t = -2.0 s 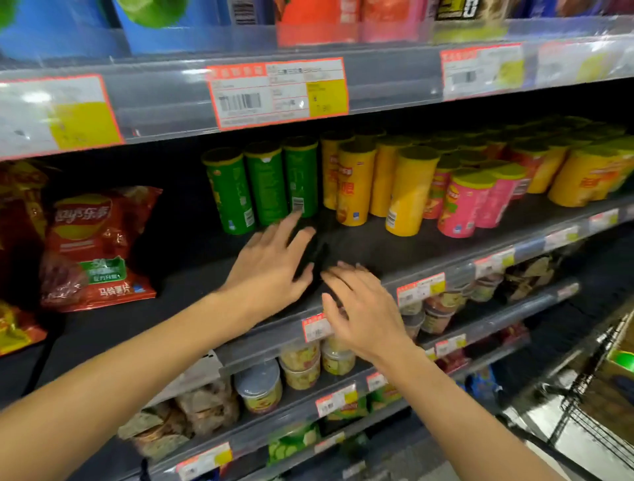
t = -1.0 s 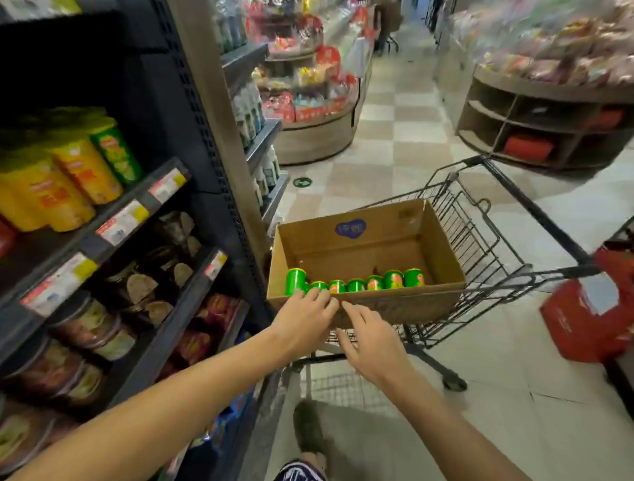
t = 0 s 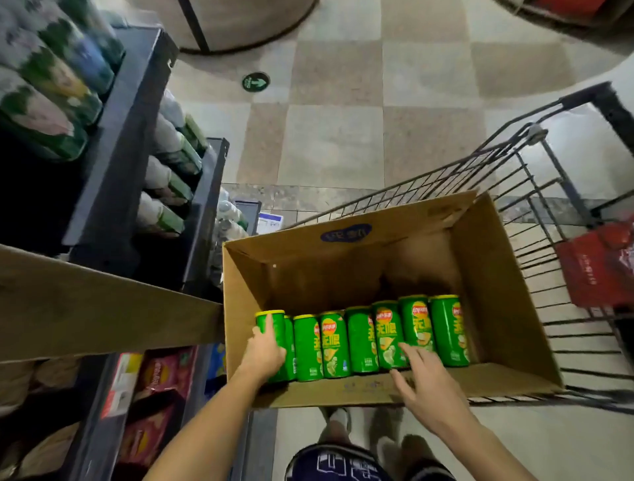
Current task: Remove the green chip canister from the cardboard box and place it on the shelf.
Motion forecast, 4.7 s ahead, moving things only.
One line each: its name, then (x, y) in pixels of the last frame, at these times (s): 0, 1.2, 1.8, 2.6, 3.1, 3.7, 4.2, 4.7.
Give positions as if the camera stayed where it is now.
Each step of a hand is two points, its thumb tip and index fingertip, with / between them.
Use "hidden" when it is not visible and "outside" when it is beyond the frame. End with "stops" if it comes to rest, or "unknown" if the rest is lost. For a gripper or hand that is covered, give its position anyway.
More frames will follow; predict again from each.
green chip canister with yellow lid: (272, 342) (345, 344) (323, 378) hidden hidden hidden hidden hidden
green chip canister with yellow lid: (450, 330) (452, 330) (392, 350) hidden hidden hidden hidden hidden
left hand: (283, 347)/(265, 313) (374, 343)/(324, 299) (362, 380)/(280, 338) unknown
right hand: (393, 363)/(400, 333) (433, 332)/(460, 294) (377, 359)/(384, 278) unknown

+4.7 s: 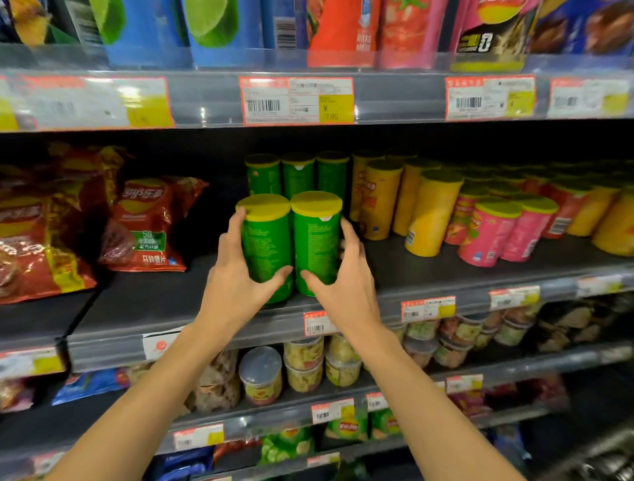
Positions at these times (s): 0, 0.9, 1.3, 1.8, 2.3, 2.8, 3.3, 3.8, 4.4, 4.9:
green chip canister with yellow lid: (266, 248) (267, 248) (266, 248) (267, 248) (267, 248) (280, 241) (303, 208) (306, 203) (308, 216) (308, 216)
green chip canister with yellow lid: (317, 243) (341, 201) stops
left hand: (291, 268)/(243, 205) (290, 268)/(244, 208) (291, 269)/(243, 208) (291, 268)/(244, 208) (291, 267)/(244, 208) (288, 252)/(264, 203) (309, 216)/(284, 174) (311, 211)/(290, 169) (312, 235)/(300, 198) (550, 309)/(538, 283)
right hand: (303, 271)/(343, 217) (334, 233)/(361, 201) (332, 229)/(361, 208) (335, 228)/(362, 211) (330, 252)/(343, 258) (347, 271)/(351, 287) (350, 273)/(351, 287) (347, 272)/(349, 286) (351, 284)/(356, 279) (570, 317)/(576, 302)

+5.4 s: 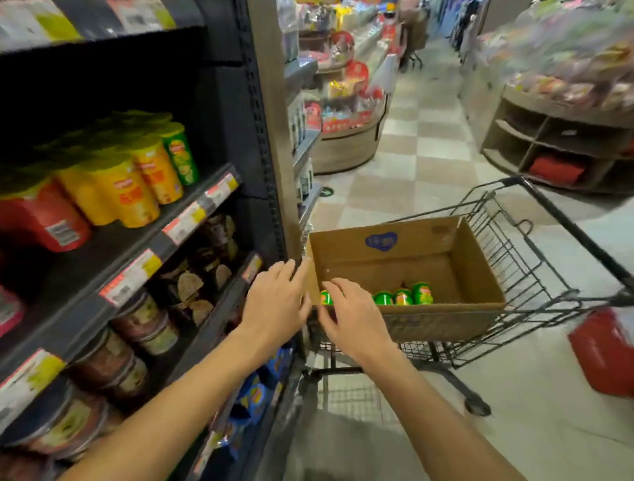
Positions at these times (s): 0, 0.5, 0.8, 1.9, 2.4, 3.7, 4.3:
green chip canister with yellow lid: (422, 294) (422, 294) (422, 294) (425, 296) (426, 302) (405, 244) (308, 350)
green chip canister with yellow lid: (403, 298) (403, 298) (403, 298) (403, 298) (409, 303) (381, 256) (273, 402)
left hand: (304, 304)/(301, 268) (368, 291)/(367, 270) (383, 275)/(386, 263) (399, 306)/(395, 296) (415, 311)/(404, 289) (401, 255)/(361, 235) (307, 379)/(207, 395)
right hand: (322, 304)/(326, 289) (394, 293)/(400, 287) (398, 287)/(404, 282) (411, 300)/(426, 287) (422, 303)/(432, 292) (398, 255)/(403, 219) (305, 379)/(270, 292)

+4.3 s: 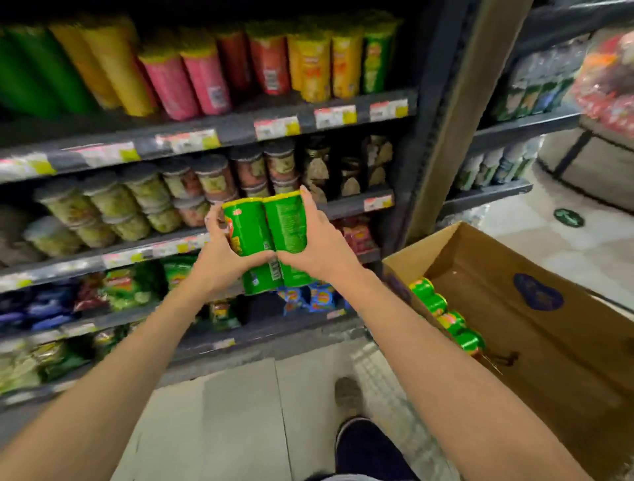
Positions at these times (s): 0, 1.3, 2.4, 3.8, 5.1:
green chip canister with yellow lid: (290, 238) outside outside outside outside
green chip canister with yellow lid: (252, 245) outside outside outside (16, 75)
left hand: (275, 253)/(226, 204) outside outside outside (30, 91)/outside
right hand: (275, 252)/(305, 183) outside outside outside (56, 130)/(76, 139)

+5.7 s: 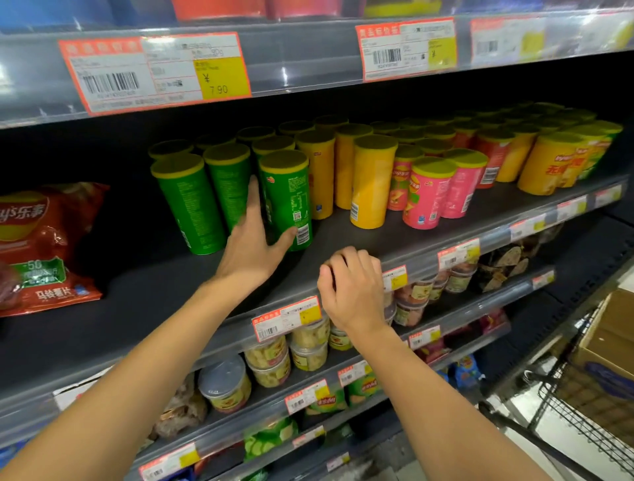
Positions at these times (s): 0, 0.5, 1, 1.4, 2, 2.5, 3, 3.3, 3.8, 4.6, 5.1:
left hand: (296, 229)/(252, 172) (416, 285)/(417, 248) outside outside outside outside outside outside outside outside outside
right hand: (329, 260)/(335, 268) (433, 277)/(436, 253) outside outside outside outside outside outside outside outside outside

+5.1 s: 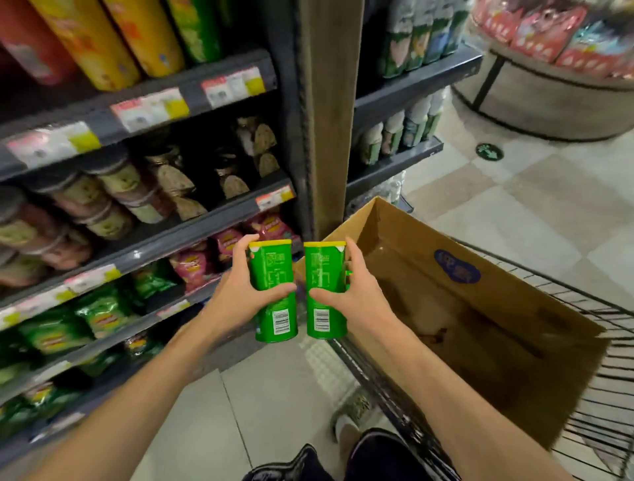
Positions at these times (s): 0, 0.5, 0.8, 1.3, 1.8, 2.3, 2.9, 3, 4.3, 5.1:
green chip canister with yellow lid: (326, 290) outside outside outside outside outside outside outside outside outside
green chip canister with yellow lid: (273, 291) outside outside hidden hidden outside outside outside outside outside
left hand: (295, 287)/(262, 236) outside outside unknown
right hand: (313, 292)/(346, 236) outside outside outside unknown

